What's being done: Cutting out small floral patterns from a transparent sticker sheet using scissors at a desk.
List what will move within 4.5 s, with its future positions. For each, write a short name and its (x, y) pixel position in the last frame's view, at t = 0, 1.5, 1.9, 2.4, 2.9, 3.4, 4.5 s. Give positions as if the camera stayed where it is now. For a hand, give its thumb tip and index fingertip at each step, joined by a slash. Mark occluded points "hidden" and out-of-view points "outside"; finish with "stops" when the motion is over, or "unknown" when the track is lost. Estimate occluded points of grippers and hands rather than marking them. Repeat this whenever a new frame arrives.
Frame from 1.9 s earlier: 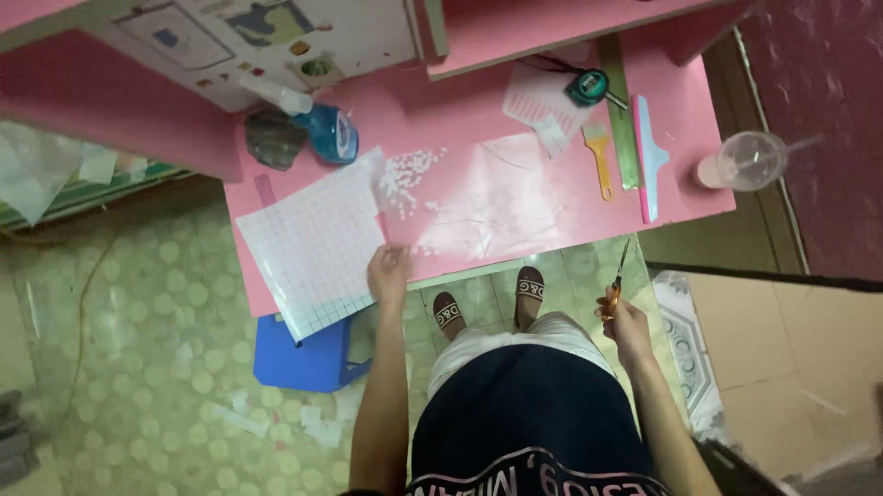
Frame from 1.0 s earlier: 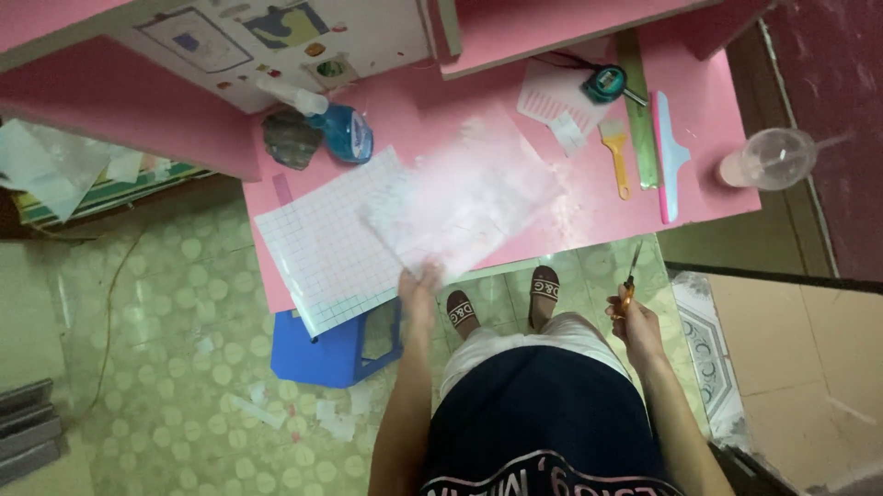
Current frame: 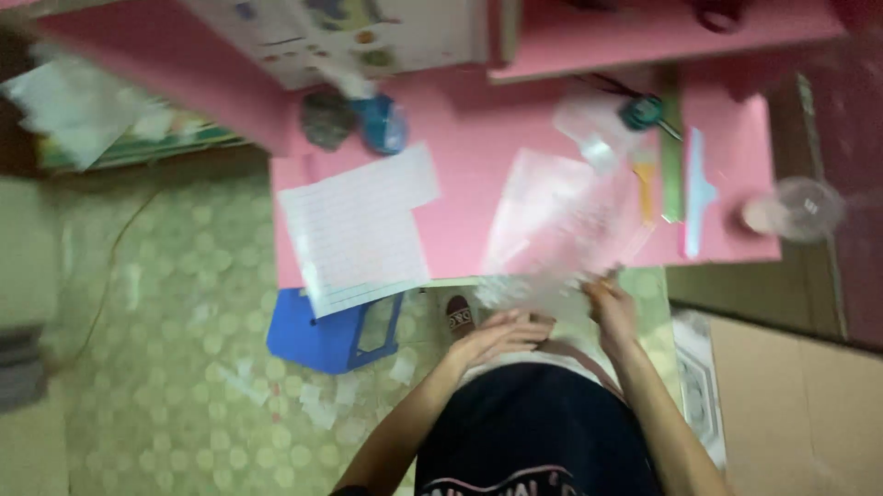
transparent floral sticker sheet: (555, 234) (463, 246) (503, 249) (510, 230) (511, 222) (511, 206) (525, 217)
orange-handled scissors: (602, 281) (548, 166) (613, 215) (652, 256) (663, 312) (643, 304) (599, 286)
left hand: (525, 317)/(523, 305) (440, 276)/(438, 273) (472, 275)/(458, 281) (490, 277)/(476, 279) (525, 260)/(518, 222) (535, 244)/(517, 210) (524, 257)/(538, 222)
right hand: (582, 284)/(589, 291) (552, 198)/(566, 194) (610, 231)/(628, 227) (647, 265)/(660, 267) (649, 313)/(655, 322) (637, 304)/(623, 322) (602, 295)/(615, 304)

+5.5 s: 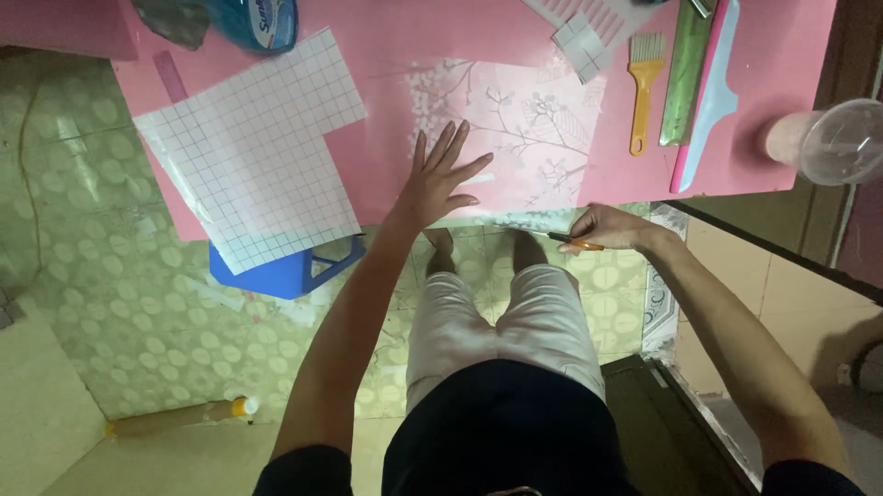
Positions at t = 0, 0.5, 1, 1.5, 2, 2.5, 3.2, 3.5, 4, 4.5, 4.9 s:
transparent floral sticker sheet: (486, 146) (484, 147) (481, 152) (487, 148) (503, 154) (473, 160) (472, 164) (464, 155) (462, 155) (462, 155) (477, 154)
orange-handled scissors: (560, 237) (571, 260) (608, 297) (589, 293) (557, 273) (583, 235) (594, 192) (619, 193) (628, 251) (604, 217) (596, 218)
left hand: (479, 200)/(494, 157) (478, 202)/(493, 156) (470, 240)/(477, 245) (516, 233)/(516, 234) (500, 259)/(499, 255) (517, 267)/(511, 247) (438, 217)/(433, 219) (437, 218)/(441, 232) (423, 240)/(421, 243) (399, 176)/(339, 172) (393, 175)/(370, 172)
right hand: (565, 253)/(574, 256) (582, 277)/(585, 273) (609, 330)/(625, 314) (584, 320)/(597, 310) (543, 296)/(552, 296) (542, 245)/(561, 253) (574, 214)/(583, 209) (597, 214)/(608, 196) (612, 244)/(611, 263) (568, 219)/(574, 231) (566, 215)/(573, 224)

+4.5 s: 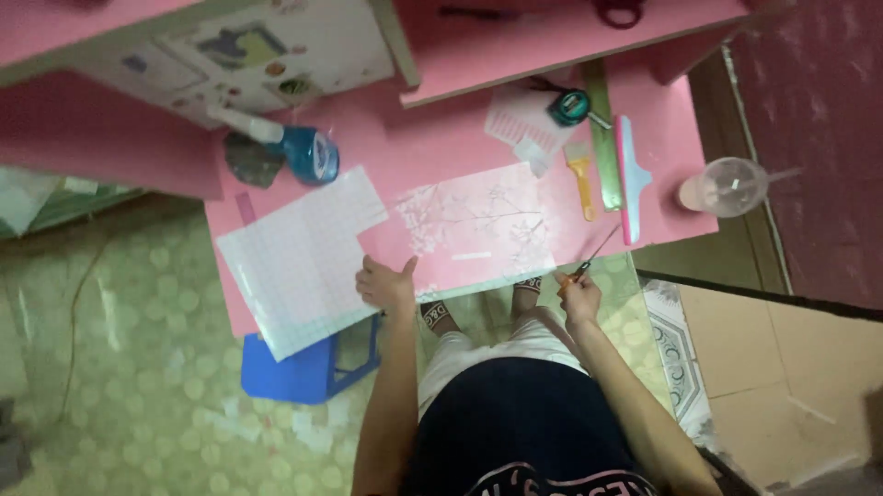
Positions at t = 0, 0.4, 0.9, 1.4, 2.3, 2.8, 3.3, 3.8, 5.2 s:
transparent floral sticker sheet: (462, 234) (474, 230) (434, 234) (456, 233) (463, 272) (472, 271) (470, 276) (471, 283) (473, 289)
orange-handled scissors: (584, 266) (577, 267) (565, 274) (524, 285) (520, 328) (534, 324) stops
left hand: (415, 255)/(368, 258) (411, 255)/(392, 256) (431, 284)/(429, 279) (473, 307)/(473, 302) (477, 351)/(477, 351) (493, 356)/(495, 362) (487, 358)/(488, 360) (481, 369)/(476, 370) (481, 372)/(476, 371)
right hand: (555, 271)/(563, 281) (553, 268)/(561, 275) (552, 265)/(549, 289) (507, 283)/(513, 312) (505, 329)/(514, 354) (518, 326)/(526, 355) stops

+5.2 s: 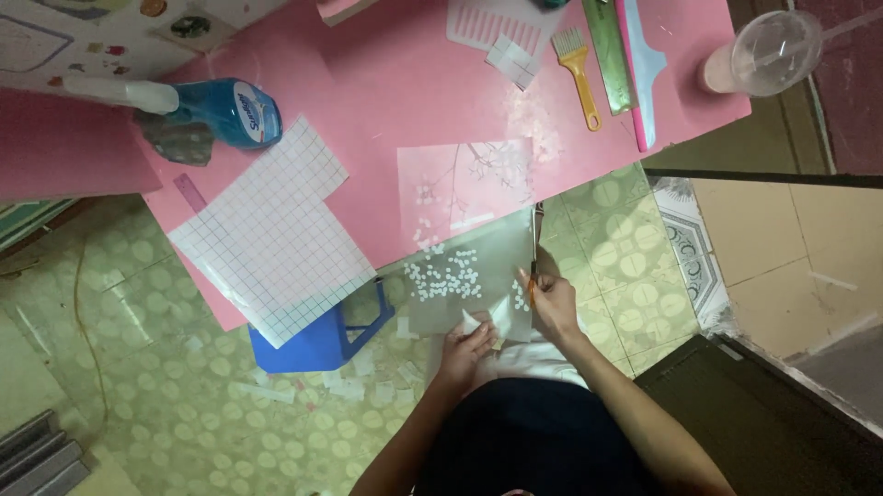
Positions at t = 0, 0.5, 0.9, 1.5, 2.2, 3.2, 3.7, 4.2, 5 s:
transparent floral sticker sheet: (466, 240) (466, 239) (468, 239) (475, 239) (491, 222) (449, 252) (412, 250) (390, 237) (434, 203)
orange-handled scissors: (534, 266) (535, 266) (536, 264) (545, 265) (578, 240) (561, 240) (522, 197) (509, 169) (539, 154)
left hand: (490, 325)/(485, 322) (491, 324)/(482, 322) (490, 324)/(482, 321) (489, 323)/(481, 318) (398, 279)/(430, 261) (408, 260)/(402, 254) (373, 299)/(380, 286) (374, 297)/(364, 284) (399, 200)/(371, 201)
right hand: (517, 271)/(533, 300) (519, 273)/(539, 302) (521, 270)/(539, 298) (529, 265)/(543, 299) (549, 249)/(563, 257) (533, 260)/(548, 274) (502, 215)/(513, 231) (481, 202)/(489, 205) (509, 165)/(520, 176)

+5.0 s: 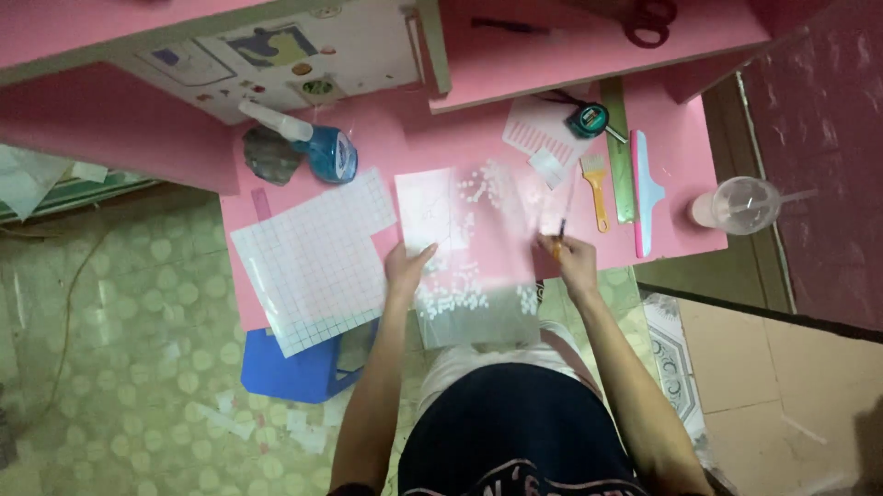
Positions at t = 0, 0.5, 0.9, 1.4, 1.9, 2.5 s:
transparent floral sticker sheet: (466, 255) (465, 221) (478, 223) (487, 234) (459, 241) (460, 241)
orange-handled scissors: (560, 234) (603, 283) (587, 277) (601, 243) (595, 252) (562, 209)
left hand: (438, 245)/(411, 243) (437, 243)/(407, 220) (488, 296)/(485, 247) (444, 295)/(425, 296) (396, 285)/(396, 274) (401, 275)/(376, 264)
right hand: (535, 237)/(541, 249) (582, 279)/(580, 292) (570, 280)/(571, 291) (586, 251)/(588, 259) (581, 265)/(593, 263) (558, 226)/(568, 218)

